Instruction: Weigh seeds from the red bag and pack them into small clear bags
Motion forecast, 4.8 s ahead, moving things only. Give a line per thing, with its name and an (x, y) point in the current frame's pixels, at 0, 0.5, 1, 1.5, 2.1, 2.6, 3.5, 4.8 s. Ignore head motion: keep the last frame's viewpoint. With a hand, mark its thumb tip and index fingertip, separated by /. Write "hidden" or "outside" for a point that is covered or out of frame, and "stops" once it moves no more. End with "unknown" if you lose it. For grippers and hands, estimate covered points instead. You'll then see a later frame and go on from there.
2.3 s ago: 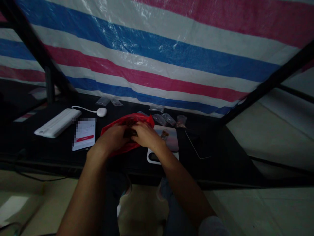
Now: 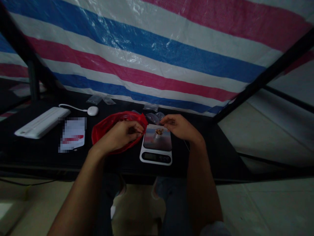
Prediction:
small clear bag with seeds: (176, 119) (176, 119) (176, 119) (176, 119) (176, 119) (176, 120) (176, 121) (147, 121)
left hand: (140, 134)/(143, 133) (156, 130)/(161, 130) (159, 132)/(164, 126) (159, 132)/(166, 124) (143, 122)/(147, 120) (146, 120)/(147, 121) (155, 127)/(160, 127) (158, 129)/(155, 116)
right hand: (164, 126)/(159, 126) (162, 130)/(160, 128) (163, 133)/(161, 131) (164, 131)/(162, 131) (152, 139)/(149, 139) (157, 128)/(155, 130) (180, 118)/(177, 116) (151, 124)/(154, 121)

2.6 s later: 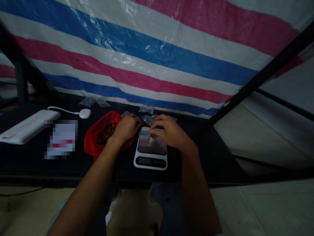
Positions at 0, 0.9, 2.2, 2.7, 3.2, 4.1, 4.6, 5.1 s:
small clear measuring cup: (153, 137) (153, 137) (153, 137) (154, 136) (154, 132) (148, 131) (154, 133) (152, 137)
small clear bag with seeds: (172, 122) (171, 123) (140, 125) (135, 131) (142, 136) (139, 134) (139, 127) (144, 128)
left hand: (141, 123)/(142, 124) (149, 131)/(154, 130) (151, 133)/(149, 120) (142, 137)/(141, 129) (148, 144)/(146, 129) (145, 140)/(145, 119) (146, 131)/(137, 109) (143, 126)/(141, 120)
right hand: (151, 132)/(149, 133) (175, 121)/(172, 118) (144, 128)/(148, 124) (154, 143)/(152, 132) (151, 140)/(150, 131) (149, 135)/(139, 127) (152, 138)/(150, 128) (149, 125)/(148, 127)

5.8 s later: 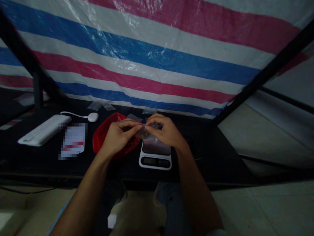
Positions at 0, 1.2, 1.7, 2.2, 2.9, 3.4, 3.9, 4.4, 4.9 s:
small clear bag with seeds: (144, 130) (168, 116) stops
left hand: (143, 126)/(143, 127) (115, 138)/(120, 139) (120, 143)/(124, 141) (119, 137)/(126, 135) (127, 138)/(132, 136) (131, 138)/(134, 138) (128, 136)/(131, 135) (123, 135)/(124, 132) (124, 140)/(123, 133)
right hand: (146, 127)/(146, 128) (164, 116)/(162, 113) (124, 141)/(122, 137) (128, 135)/(125, 138) (142, 129)/(138, 129) (159, 129)/(155, 130) (159, 133)/(155, 133) (158, 135)/(152, 132) (151, 130)/(150, 131)

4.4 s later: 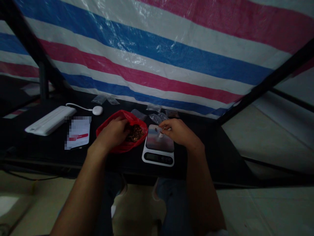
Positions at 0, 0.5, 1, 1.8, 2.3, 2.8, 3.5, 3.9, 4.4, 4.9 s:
left hand: (128, 129)/(128, 127) (128, 134)/(127, 127) (129, 135)/(129, 130) (127, 134)/(132, 134) (127, 133)/(132, 134) (128, 134)/(133, 134) (148, 131)/(152, 130) (162, 129)/(166, 131) (164, 129)/(171, 128) (164, 132)/(171, 123)
right hand: (162, 132)/(156, 128) (156, 126)/(155, 127) (165, 127)/(160, 127) (134, 135)/(132, 135) (140, 131)/(136, 131) (163, 131)/(160, 132) (165, 126)/(159, 126) (171, 126)/(165, 127) (168, 132)/(163, 133) (167, 131)/(164, 130)

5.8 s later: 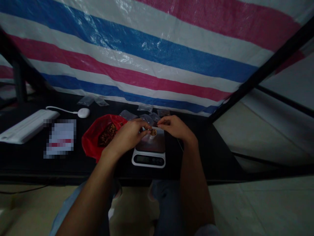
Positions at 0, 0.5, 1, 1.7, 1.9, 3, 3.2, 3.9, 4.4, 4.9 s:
small clear zip bag: (155, 118) (155, 118) (158, 115) (142, 131) (142, 132) (135, 125) (137, 124) (166, 117) (162, 114) (162, 114)
left hand: (149, 130)/(152, 131) (147, 129)/(152, 124) (144, 124)/(147, 119) (145, 136)/(145, 124) (146, 139)/(147, 120) (143, 125)/(136, 106) (145, 129)/(139, 107) (115, 142)/(120, 138) (119, 142)/(123, 135) (116, 139)/(121, 139)
right hand: (158, 126)/(155, 127) (162, 120)/(157, 120) (163, 117)/(160, 117) (155, 136)/(153, 126) (152, 138)/(150, 131) (154, 136)/(150, 126) (146, 133)/(142, 120) (165, 113)/(164, 109) (124, 141)/(121, 138) (134, 131)/(130, 133)

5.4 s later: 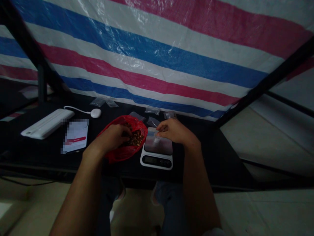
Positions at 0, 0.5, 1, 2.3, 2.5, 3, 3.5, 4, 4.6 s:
left hand: (128, 138)/(132, 138) (129, 139)/(133, 139) (142, 136)/(145, 136) (158, 136)/(164, 138) (159, 137)/(165, 140) (161, 132)/(161, 130) (124, 144)/(129, 140) (125, 137)/(131, 136) (127, 139)/(132, 137)
right hand: (157, 135)/(154, 133) (154, 136)/(152, 132) (157, 125)/(154, 126) (163, 132)/(164, 132) (163, 130)/(163, 131) (166, 125)/(163, 127) (131, 141)/(128, 138) (133, 136)/(131, 140) (160, 134)/(157, 139)

